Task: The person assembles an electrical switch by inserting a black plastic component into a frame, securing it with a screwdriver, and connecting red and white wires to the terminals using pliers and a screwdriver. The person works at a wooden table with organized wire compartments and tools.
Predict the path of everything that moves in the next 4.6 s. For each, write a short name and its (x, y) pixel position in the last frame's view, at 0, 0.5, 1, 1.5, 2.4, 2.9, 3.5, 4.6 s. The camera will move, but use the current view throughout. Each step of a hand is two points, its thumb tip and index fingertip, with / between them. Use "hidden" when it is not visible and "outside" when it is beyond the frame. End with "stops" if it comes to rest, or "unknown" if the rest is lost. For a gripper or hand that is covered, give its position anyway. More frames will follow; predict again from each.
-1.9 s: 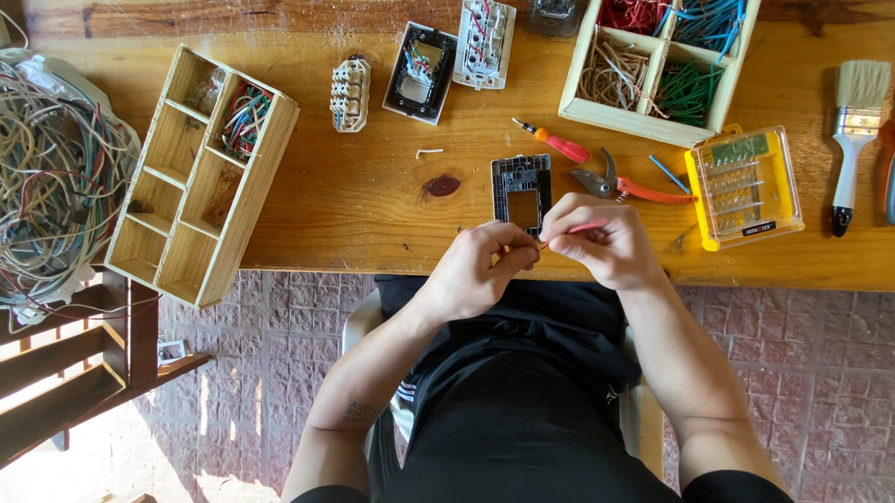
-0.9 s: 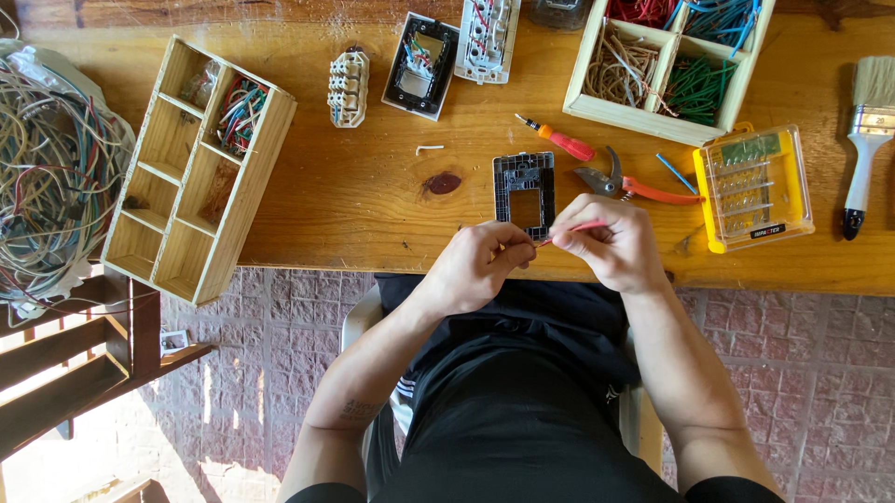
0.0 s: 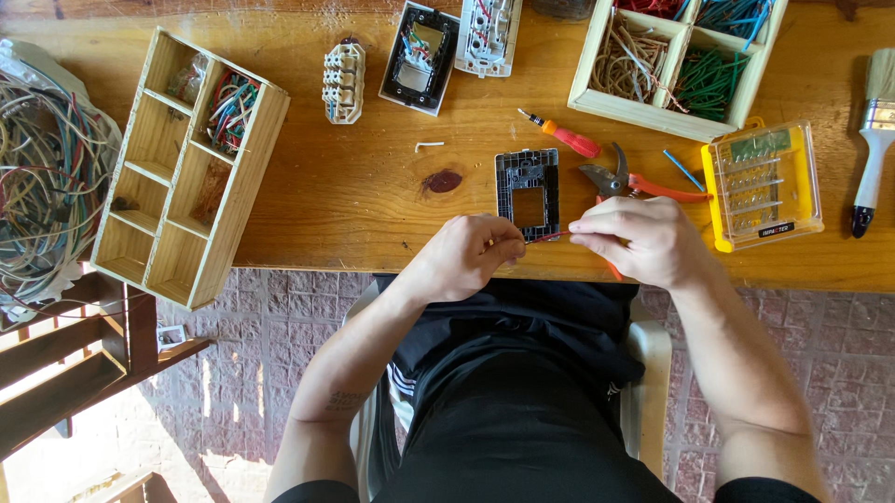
short red wire: (545, 239) (552, 229) (597, 209) (585, 227) (567, 234) (557, 238) (536, 216) (544, 204)
orange-handled cutting shears: (625, 186) (625, 186) (625, 186) (625, 186) (625, 186) (625, 186) (625, 186) (571, 252)
left hand: (522, 242)/(523, 252) (520, 231)/(517, 237) (501, 227)/(497, 232) (560, 232)/(559, 227) (501, 223)/(504, 232) (549, 256)/(556, 246) (527, 221)/(524, 217) (532, 206)/(531, 211)
right hand: (574, 230)/(571, 229) (581, 223)/(591, 228) (625, 209)/(632, 228) (607, 228)/(637, 232) (642, 206)/(640, 248) (570, 224)/(569, 253) (596, 238)/(669, 167) (563, 274)/(558, 272)

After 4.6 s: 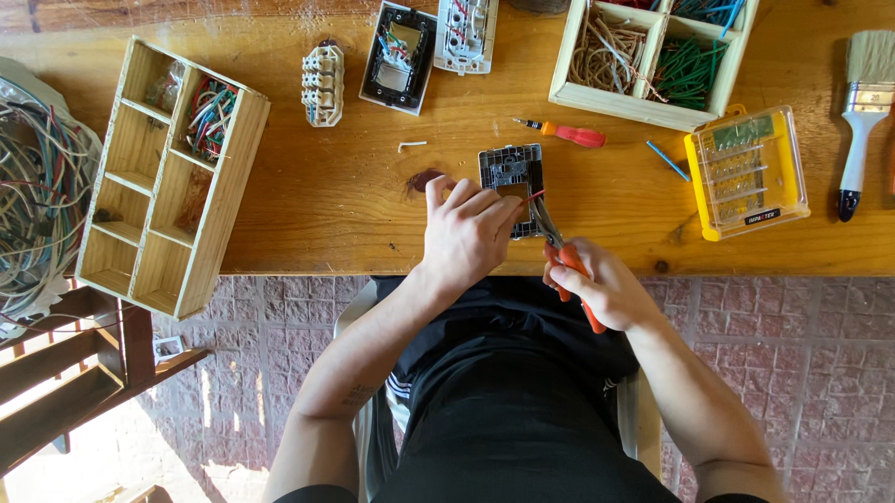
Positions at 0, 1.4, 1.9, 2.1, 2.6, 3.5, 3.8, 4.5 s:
short red wire: (529, 200) (527, 201) (527, 202) (527, 201) (530, 192) (514, 178) (531, 196) (542, 217)
orange-handled cutting shears: (558, 247) (554, 243) (547, 242) (546, 245) (549, 243) (612, 195) (604, 177) (596, 179)
left hand: (516, 202)/(516, 207) (516, 203)/(518, 204) (518, 205)/(509, 203) (502, 205)/(510, 210) (515, 196)/(508, 205) (497, 183)/(503, 183) (518, 195)/(522, 194) (533, 214)/(528, 215)
right hand: (551, 270)/(547, 267) (542, 257)/(546, 243) (529, 266)/(544, 247) (532, 267)/(544, 247) (535, 265)/(547, 246) (585, 226)/(636, 185) (573, 204)/(625, 162) (541, 210)/(551, 234)

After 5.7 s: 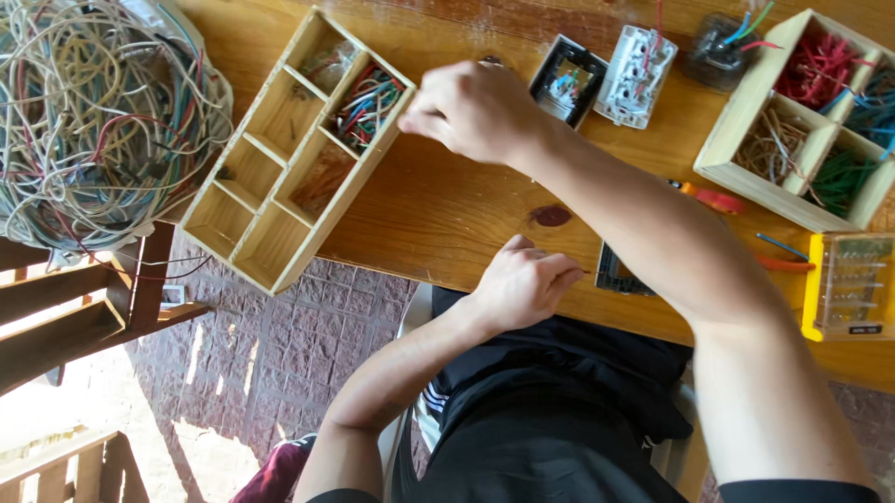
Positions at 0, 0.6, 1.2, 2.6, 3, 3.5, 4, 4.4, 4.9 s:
short red wire: (583, 272) (559, 227) (628, 249) (666, 251) (667, 252) (669, 255) (668, 253) (670, 262) (664, 262)
left hand: (577, 274)/(573, 275) (553, 230)/(550, 225) (627, 245)/(620, 247) (656, 243)/(622, 253) (659, 245)/(625, 253) (664, 248)/(630, 256) (664, 246)/(628, 252) (664, 254)/(630, 258) (660, 255)/(627, 258)
right hand: (402, 122)/(429, 125) (581, 175)/(583, 224) (635, 241)/(630, 276) (681, 243)/(675, 285) (682, 254)/(672, 260) (685, 253)/(672, 296) (701, 239)/(658, 288) (686, 253)/(668, 289) (672, 255)/(654, 263)

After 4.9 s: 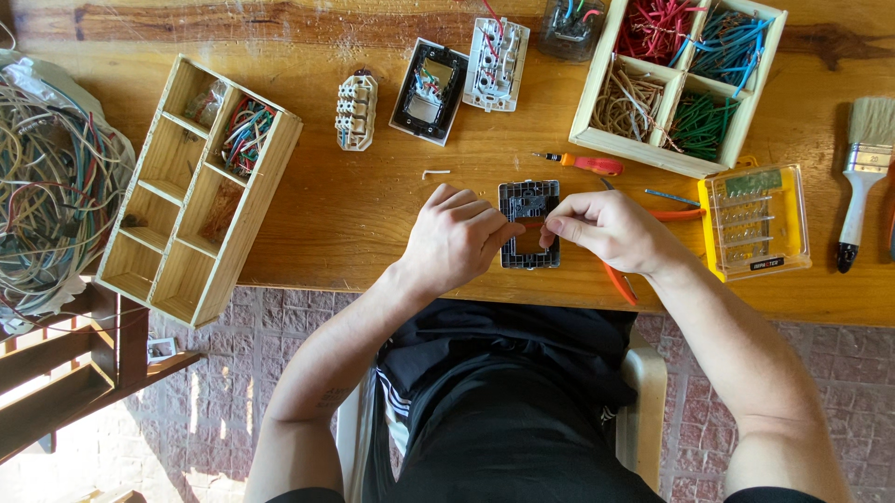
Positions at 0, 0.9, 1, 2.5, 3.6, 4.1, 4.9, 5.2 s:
short red wire: (533, 229) (518, 202) (532, 188) (529, 200) hidden (500, 206) (511, 231) (524, 231)
black plastic switch frame: (529, 225) (529, 225) (529, 225) (531, 231) (533, 233) (528, 223) (526, 201) (525, 197)
small red and orange screwdriver: (586, 162) (586, 162) (586, 162) (586, 162) (586, 162) (579, 169) (593, 210) (581, 247)
left hand: (520, 223)/(496, 232) (520, 207)/(501, 181) (506, 200)/(488, 164) (521, 268)/(519, 200) (525, 270)/(518, 202) (528, 274)/(501, 207) (498, 250)/(493, 210) (502, 235)/(503, 214)
right hand: (543, 221)/(532, 232) (522, 207)/(508, 203) (541, 190)/(537, 181) (536, 197)/(532, 194) (527, 208)/(523, 204) (579, 178)/(574, 169) (589, 206)/(592, 193) (573, 242)/(579, 230)

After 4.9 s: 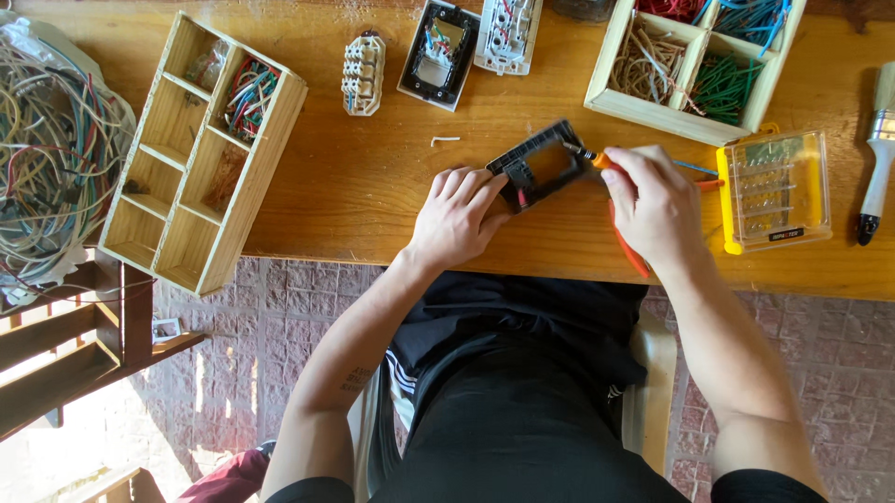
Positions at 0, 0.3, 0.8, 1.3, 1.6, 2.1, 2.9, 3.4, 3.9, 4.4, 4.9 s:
small red and orange screwdriver: (613, 166) (598, 210) (579, 212) (578, 210) (578, 207) (576, 206) (569, 203) (568, 202) (567, 204) (567, 212) (564, 211)
left hand: (508, 218)/(504, 176) (514, 200)/(515, 178) (534, 191)/(534, 185) (526, 188)/(531, 181) stops
right hand: (604, 170)/(608, 155) (586, 209)/(593, 196) (565, 215)/(572, 203) (565, 212)/(575, 208) (564, 211)/(575, 202) (561, 205)/(567, 206) (553, 204)/(563, 194) (554, 206)/(561, 193) (551, 201)/(556, 211) (552, 194)/(547, 224) (539, 220)/(549, 206)

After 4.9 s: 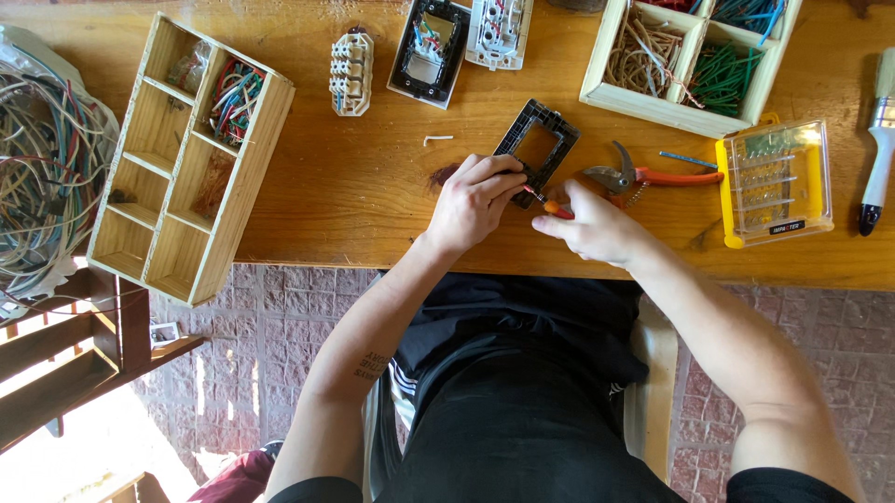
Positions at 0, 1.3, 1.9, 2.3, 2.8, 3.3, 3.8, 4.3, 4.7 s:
short red wire: (529, 189) (528, 190) (520, 187) (511, 183) (493, 156) hidden hidden hidden hidden
black plastic switch frame: (533, 151) (533, 153) (530, 150) (524, 144) (516, 181) (517, 179) (533, 176) stops
small red and orange screwdriver: (561, 211) (558, 210) (565, 217) (631, 198) (610, 160) (585, 149) (595, 148) stops
short white wire: hidden hidden hidden hidden hidden hidden (662, 37) (683, 7) outside
left hand: (521, 184)/(525, 177) (520, 183)/(525, 177) (528, 188)/(519, 176) (513, 182)/(490, 141) (497, 191)/(492, 140) (509, 176)/(504, 138) (521, 173)/(523, 137) stops
right hand: (536, 219)/(546, 205) (540, 200)/(551, 225) (551, 216)/(561, 211) (608, 198)/(623, 184) (613, 167)/(606, 144) (598, 151)/(596, 149) (676, 52)/(677, 50) (705, 28)/(695, 20) (649, 61)/(639, 66)

